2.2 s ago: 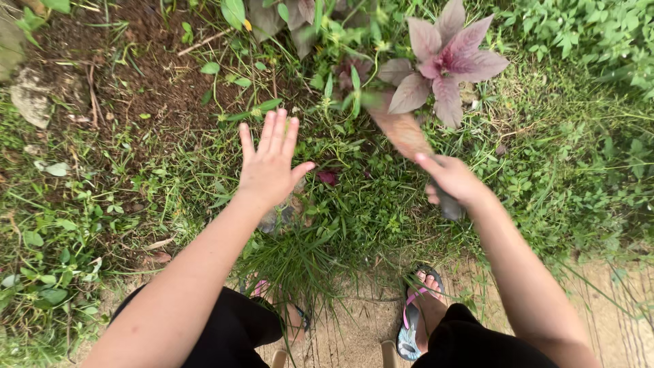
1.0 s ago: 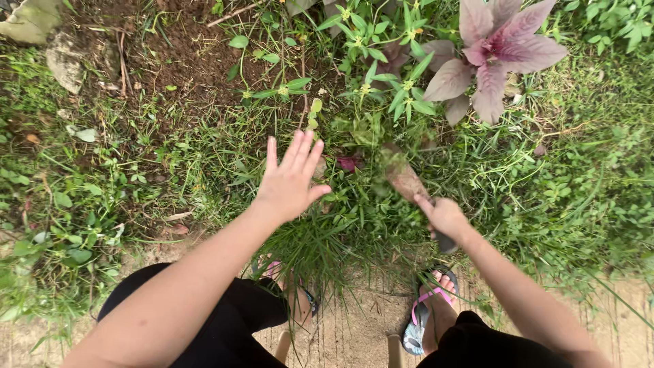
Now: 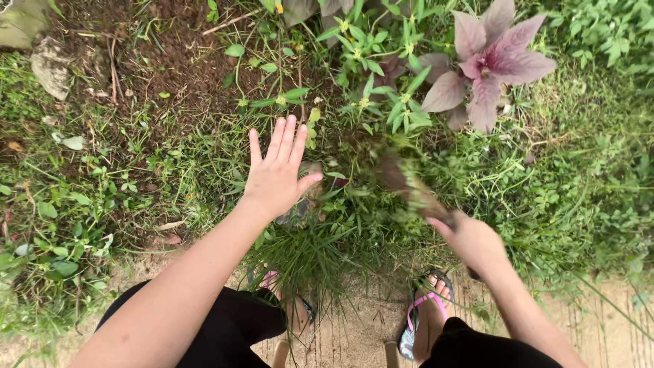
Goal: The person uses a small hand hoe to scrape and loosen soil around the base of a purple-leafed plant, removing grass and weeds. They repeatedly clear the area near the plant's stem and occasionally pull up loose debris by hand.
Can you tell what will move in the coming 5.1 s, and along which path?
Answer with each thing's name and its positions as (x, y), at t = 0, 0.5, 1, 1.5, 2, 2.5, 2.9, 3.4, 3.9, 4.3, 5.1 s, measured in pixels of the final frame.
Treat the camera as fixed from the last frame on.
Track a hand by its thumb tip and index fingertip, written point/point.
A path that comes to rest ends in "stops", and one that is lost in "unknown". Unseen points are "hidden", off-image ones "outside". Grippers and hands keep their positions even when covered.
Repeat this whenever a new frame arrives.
rusty blade with black handle: (423, 204) (430, 212) (506, 230) (414, 187) (439, 147) (484, 187) (393, 190) (425, 141) (430, 164) (389, 180) (438, 170)
left hand: (320, 177)/(301, 127) (324, 174)/(305, 124) (323, 173)/(304, 123) (326, 174)/(308, 124) (330, 169)/(312, 119) (324, 174)/(306, 125) (326, 175)/(308, 125) (337, 169)/(321, 118) (321, 171)/(302, 122) (328, 167)/(310, 117) (331, 165)/(312, 115)
right hand: (430, 222)/(452, 222) (429, 231)/(447, 228) (537, 265)/(548, 264) (431, 198)/(433, 207) (439, 154)/(457, 148) (502, 207)/(513, 206) (401, 207)/(422, 202) (422, 157)/(443, 158) (431, 180)/(450, 175) (396, 197)/(416, 192) (433, 187)/(434, 183)

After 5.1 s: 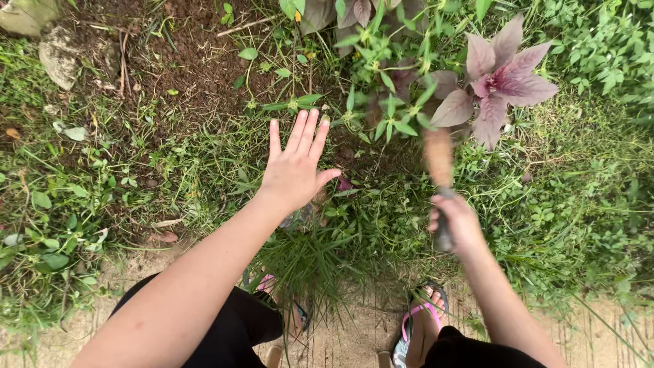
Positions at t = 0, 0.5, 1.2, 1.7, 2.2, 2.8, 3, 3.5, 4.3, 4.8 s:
rusty blade with black handle: (441, 182) (390, 181) (440, 203) (459, 187) (398, 186) (410, 187) (458, 163) (404, 179) (396, 177) (441, 168)
left hand: (339, 172)/(323, 121) (340, 173)/(324, 122) (334, 172)/(319, 123) (333, 177)/(319, 128) (336, 175)/(322, 124) (333, 175)/(316, 125) (333, 174)/(316, 125) (331, 171)/(315, 122) (321, 170)/(303, 123) (319, 165)/(298, 117)
right hand: (436, 198)/(436, 194) (395, 199)/(400, 201) (442, 221)/(453, 234) (474, 219)/(495, 210) (411, 207)/(423, 196) (416, 211)/(431, 202) (448, 173)/(468, 171) (404, 199)/(406, 192) (396, 196)/(403, 185) (432, 183)/(439, 178)

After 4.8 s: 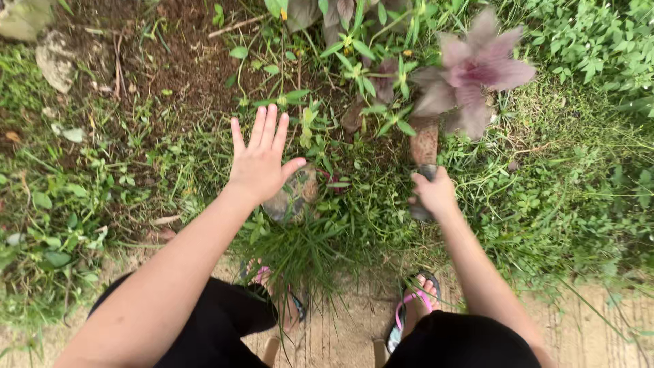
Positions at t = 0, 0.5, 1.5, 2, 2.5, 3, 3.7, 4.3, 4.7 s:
rusty blade with black handle: (425, 162) (362, 195) (415, 174) (386, 162) (333, 165) (371, 141) (338, 133) (344, 141) (349, 149)
left hand: (304, 160)/(283, 113) (305, 156)/(285, 110) (256, 135)/(223, 93) (238, 116)/(199, 77) (240, 115)/(200, 74) (226, 126)/(190, 89) (225, 132)/(190, 98) stops
right hand: (416, 176)/(423, 171) (370, 208)/(376, 201) (423, 189)/(433, 190) (386, 173)/(402, 178) (340, 168)/(349, 176) (381, 140)/(411, 133) (344, 137)/(376, 130) (351, 144)/(385, 143) (355, 150)/(384, 151)

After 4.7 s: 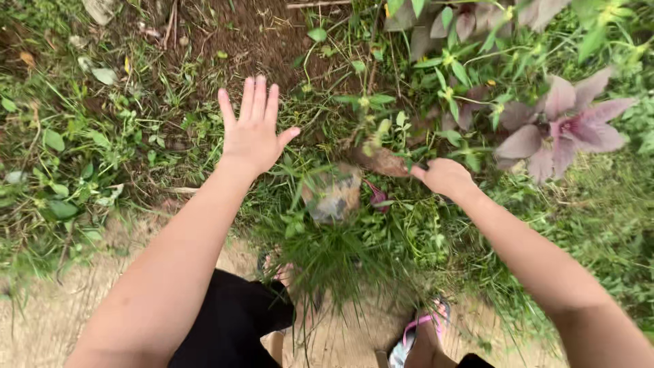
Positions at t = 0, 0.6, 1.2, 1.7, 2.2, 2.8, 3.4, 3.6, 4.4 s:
rusty blade with black handle: (399, 166) (396, 156) (394, 164) (386, 174) (387, 187) (335, 183) (371, 179) (337, 171) (317, 176)
left hand: (297, 128)/(273, 83) (288, 129)/(260, 87) (290, 131)/(265, 97) (288, 112)/(262, 80) (275, 119)/(257, 119) (287, 149)/(273, 159) (285, 179)/(281, 183) (282, 179)/(283, 181) (196, 141)/(193, 147)
right hand: (408, 169)/(432, 175) (395, 161)/(430, 174) (402, 171)/(431, 182) (381, 166)/(397, 188) (398, 192)/(428, 193) (339, 185)/(349, 200) (381, 190)/(406, 187) (341, 182)/(364, 185) (316, 180)/(337, 185)

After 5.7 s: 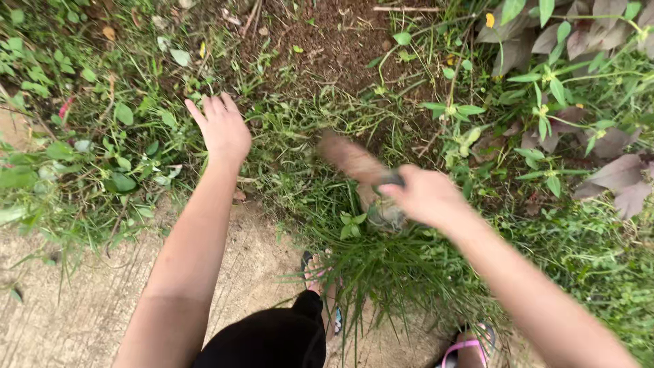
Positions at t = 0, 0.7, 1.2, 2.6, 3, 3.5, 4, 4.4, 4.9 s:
rusty blade with black handle: (372, 173) (317, 175) (359, 153) (403, 162) (422, 167) (423, 199) (428, 203) (430, 203) (445, 210)
left hand: (233, 123)/(219, 92) (242, 115)/(236, 91) (241, 118)/(230, 97) (280, 105)/(270, 87) (285, 105)/(277, 95) (372, 124)/(369, 117) (376, 126)/(375, 113) (388, 130)/(382, 127) (356, 123)/(351, 130)
right hand: (384, 189)/(403, 184) (322, 187)/(341, 184) (358, 159)/(363, 167) (398, 171)/(414, 180) (415, 178)/(432, 178) (423, 210)/(436, 217) (433, 218)/(439, 228) (437, 220)/(444, 229) (452, 225)/(463, 233)

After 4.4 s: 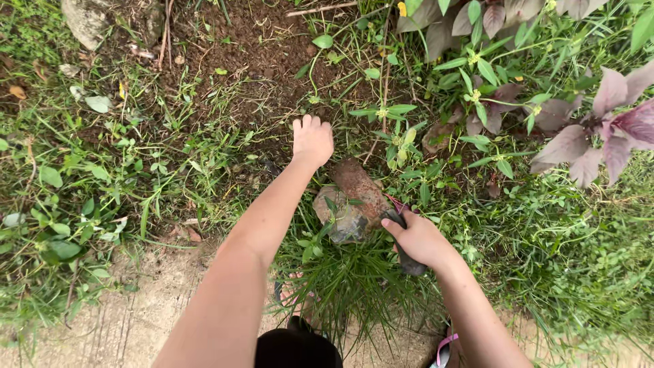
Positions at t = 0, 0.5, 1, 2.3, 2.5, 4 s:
rusty blade with black handle: (376, 205) (391, 209) (417, 212) (414, 218) (422, 218) (498, 276)
handful of green weeds: (325, 123) (306, 128) hidden hidden hidden hidden
left hand: (327, 136)/(322, 134) (288, 138)/(287, 145) (149, 169)/(128, 163) (305, 198)/(311, 196) (285, 199)/(290, 200) (338, 200)/(321, 188)
right hand: (384, 222)/(396, 228) (398, 224)/(414, 228) (425, 228)/(446, 236) (425, 233)/(447, 240) (430, 231)/(452, 237) (513, 291)/(537, 302)

